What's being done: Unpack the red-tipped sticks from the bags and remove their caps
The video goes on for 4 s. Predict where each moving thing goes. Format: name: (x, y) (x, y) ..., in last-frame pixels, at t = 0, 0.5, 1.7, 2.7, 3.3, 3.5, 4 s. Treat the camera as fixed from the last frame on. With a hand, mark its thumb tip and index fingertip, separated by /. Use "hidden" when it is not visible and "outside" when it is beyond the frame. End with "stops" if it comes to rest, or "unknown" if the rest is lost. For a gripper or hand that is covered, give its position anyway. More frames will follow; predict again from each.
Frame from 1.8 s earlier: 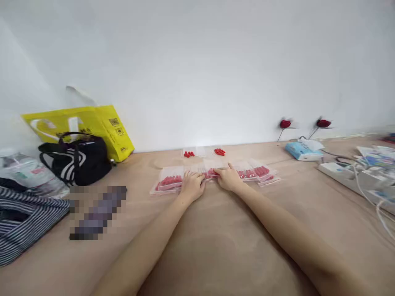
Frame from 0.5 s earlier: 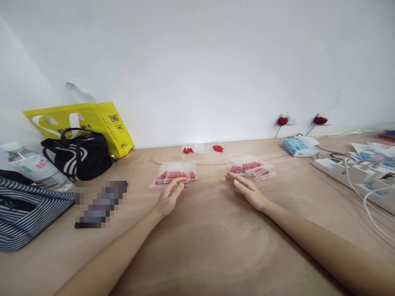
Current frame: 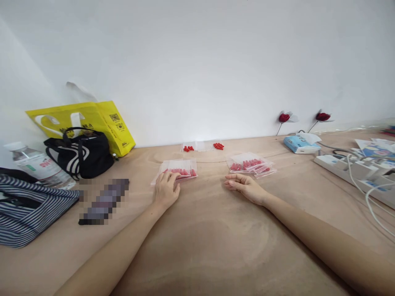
clear zip bag of red-tipped sticks: (177, 169) (186, 170) (210, 177) (212, 175) (211, 175) (211, 175) (211, 179)
left hand: (179, 183)/(181, 177) (186, 179)/(190, 179) (208, 191)/(208, 194) (207, 187)/(209, 190) (208, 187)/(210, 189) (209, 187)/(211, 189) (213, 193)/(215, 193)
right hand: (229, 184)/(226, 178) (228, 186)/(225, 181) (217, 190)/(215, 191) (216, 187)/(216, 190) (214, 186)/(215, 190) (214, 186)/(215, 190) (218, 178)/(217, 181)

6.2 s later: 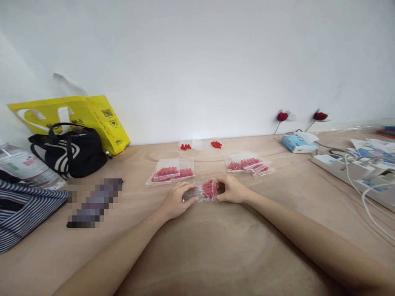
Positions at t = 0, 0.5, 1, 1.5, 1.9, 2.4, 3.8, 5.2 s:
clear zip bag of red-tipped sticks: (201, 192) (201, 192) (203, 192) (195, 188) (194, 189) (194, 188) (198, 196) (193, 200)
bunch of red-tipped sticks: hidden (209, 188) (225, 187) (232, 165) (216, 165) (212, 170) stops
bunch of red-tipped sticks: hidden hidden (196, 186) (196, 186) (196, 186) (196, 186) (216, 196) (223, 167)
left hand: (196, 198)/(198, 189) (195, 197)/(196, 189) (192, 198)/(196, 190) (185, 196)/(189, 190) (185, 196)/(189, 190) (185, 195)/(190, 190) (189, 200)/(194, 193) (182, 197)/(178, 191)
right hand: (214, 200)/(215, 193) (213, 195)/(216, 188) (229, 185)/(234, 182) (238, 170)/(235, 172) (221, 171)/(216, 170) (216, 176)/(213, 169) (223, 202)/(221, 194) (220, 169)/(221, 170)

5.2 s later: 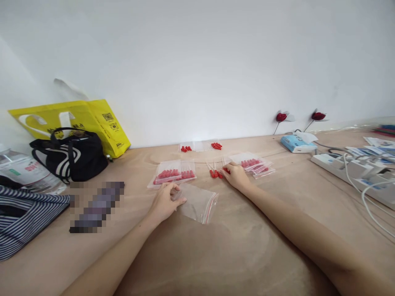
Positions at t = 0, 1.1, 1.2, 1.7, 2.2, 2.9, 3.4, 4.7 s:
clear zip bag of red-tipped sticks: (196, 202) (143, 178) (140, 183) stops
clear zip bag of red-tipped sticks: (169, 170) (169, 170) (169, 170) (170, 170) (189, 192) (191, 194) stops
left hand: (185, 199)/(180, 193) (150, 166)/(147, 162) (156, 166)/(154, 164) (173, 174)/(172, 178) (207, 195)/(204, 202) (208, 196)/(206, 203) (208, 206)/(206, 208) (206, 199)/(207, 205)
right hand: (221, 170)/(222, 172) (220, 171)/(221, 172) (220, 171)/(220, 172) (221, 171)/(220, 172) (218, 198)/(219, 197) (214, 196)/(213, 197) (214, 199)/(212, 201) (212, 200)/(212, 200)

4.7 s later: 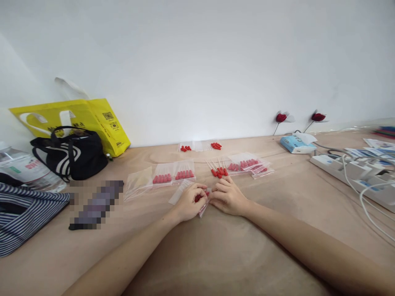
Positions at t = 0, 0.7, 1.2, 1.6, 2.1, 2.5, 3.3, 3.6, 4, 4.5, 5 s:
clear zip bag of red-tipped sticks: (190, 196) (191, 195) (192, 194) (197, 198) (199, 195) stops
single red-tipped stick: hidden hidden hidden hidden hidden hidden (212, 192) (214, 190) (233, 158) (222, 164) (220, 157)
left hand: (205, 198)/(205, 205) (206, 197)/(208, 206) (199, 193)/(201, 201) (194, 199)/(199, 191) stops
right hand: (211, 200)/(211, 200) (210, 198)/(211, 202) (210, 200)/(212, 205) (216, 202)/(215, 203) (212, 201)/(208, 187) (212, 204)/(208, 193) (220, 199)/(212, 193) (215, 195)/(213, 191) (240, 159)/(241, 158) (221, 167)/(224, 166) (214, 196)/(213, 190)

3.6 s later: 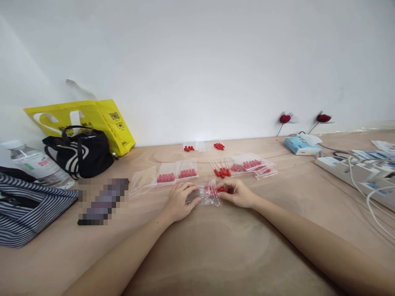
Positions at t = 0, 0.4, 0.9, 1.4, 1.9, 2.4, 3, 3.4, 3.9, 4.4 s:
single red-tipped stick: (217, 189) (236, 158) (225, 164) (223, 157) stops
bunch of red-tipped sticks: hidden (208, 192) (208, 192) (208, 192) (210, 194) (217, 191) (224, 187) (235, 189) (231, 162) (209, 166)
right hand: (218, 195)/(216, 191) (243, 159)/(244, 158) (224, 167)/(227, 166) (217, 195)/(216, 190) (217, 202)/(218, 193) (222, 198)/(223, 196) (225, 196)/(222, 190) (236, 189)/(237, 187) (233, 162)/(231, 161) (211, 170)/(207, 168)

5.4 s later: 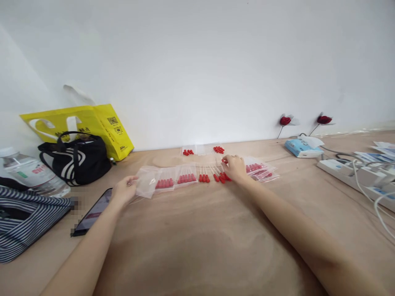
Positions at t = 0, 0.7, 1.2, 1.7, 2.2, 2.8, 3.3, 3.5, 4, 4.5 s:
clear zip bag of red-tipped sticks: (186, 174) (187, 174) (192, 195) (191, 198) (192, 200) (192, 200) (194, 200) (197, 203) (200, 207) (202, 207)
right hand: (225, 163)/(224, 161) (226, 175)/(227, 178) (230, 187)/(229, 175) (219, 199)/(225, 206) (216, 201)/(216, 210) (212, 200)/(215, 211) (214, 204)/(218, 212) (217, 203)/(222, 209) (216, 216)/(213, 208) (215, 220)/(218, 210)

